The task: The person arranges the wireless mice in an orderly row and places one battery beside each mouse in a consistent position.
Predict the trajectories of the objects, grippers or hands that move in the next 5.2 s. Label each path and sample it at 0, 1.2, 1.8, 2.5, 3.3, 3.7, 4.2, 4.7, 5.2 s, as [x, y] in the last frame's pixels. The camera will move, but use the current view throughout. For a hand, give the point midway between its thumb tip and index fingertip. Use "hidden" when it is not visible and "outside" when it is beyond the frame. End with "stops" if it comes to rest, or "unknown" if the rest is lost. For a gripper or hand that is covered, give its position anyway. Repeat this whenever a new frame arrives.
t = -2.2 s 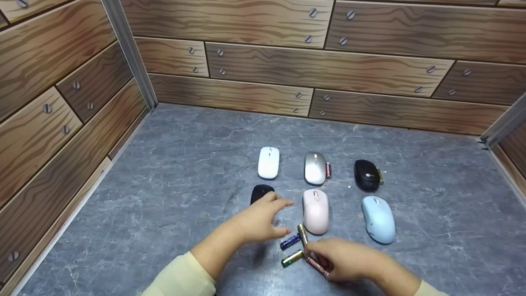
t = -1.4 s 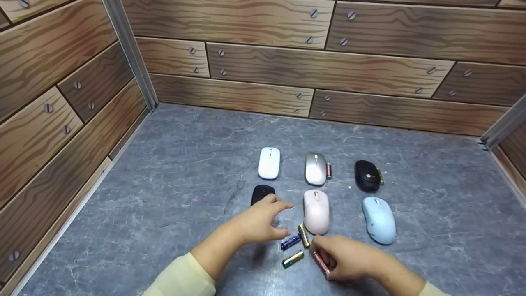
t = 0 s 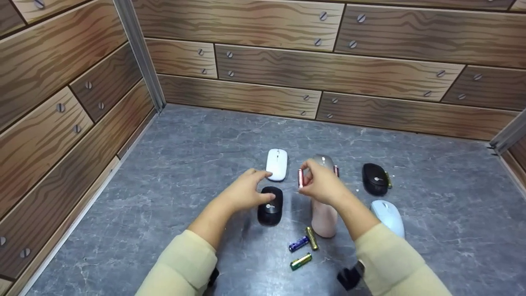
red battery: [301, 178] [290, 177] [289, 168] stops
left hand: [281, 188] [274, 181] [273, 179] [274, 179] [273, 183] [282, 192] [285, 206] [285, 209] [285, 211]
right hand: [306, 185] [300, 187] [299, 176] [296, 175] [301, 182] [305, 199] [315, 224] [320, 242] [320, 241]

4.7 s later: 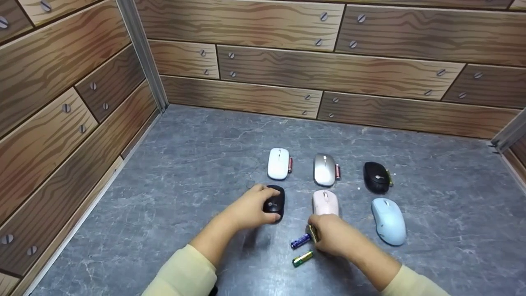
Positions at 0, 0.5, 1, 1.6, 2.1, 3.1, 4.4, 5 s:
gold and black battery: [313, 234] [314, 235] [314, 229] [297, 212] [289, 207] stops
left hand: [287, 207] [287, 209] [287, 208] [280, 201] [277, 198] [277, 198] [282, 203] [283, 203]
right hand: [322, 239] [322, 238] [323, 234] [305, 216] [297, 213] [292, 208] [303, 232] [300, 240]

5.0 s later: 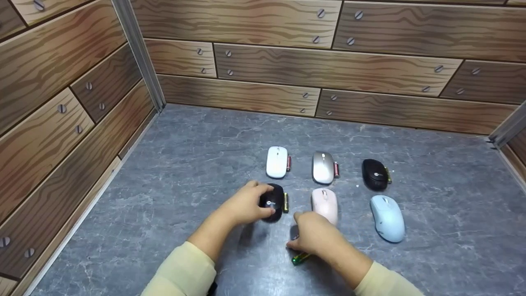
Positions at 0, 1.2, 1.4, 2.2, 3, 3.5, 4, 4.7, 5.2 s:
blue battery: hidden [302, 226] [305, 221] [336, 201] [342, 207] stops
left hand: [282, 202] [282, 201] [284, 200] [301, 196] [318, 202] [321, 205] [320, 208] [317, 209] [310, 211]
right hand: [299, 238] [309, 234] [312, 229] [340, 206] [346, 211] [344, 213] [345, 213] [348, 214] [332, 226]

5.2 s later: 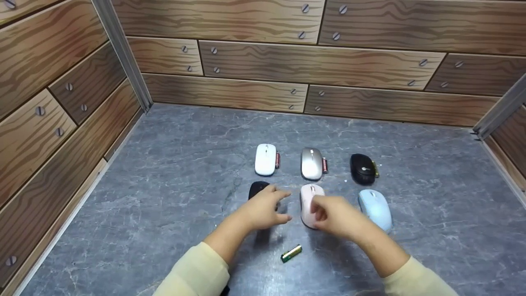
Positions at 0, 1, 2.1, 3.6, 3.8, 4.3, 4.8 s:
green and gold battery: [291, 253] [288, 248] [291, 250] [358, 195] [370, 196] [391, 197] [394, 205]
left hand: [298, 207] [295, 210] [295, 209] [339, 194] [349, 197] [365, 203] [368, 206]
right hand: [320, 222] [297, 249] [299, 251] [362, 200] [374, 200] [392, 202] [398, 207]

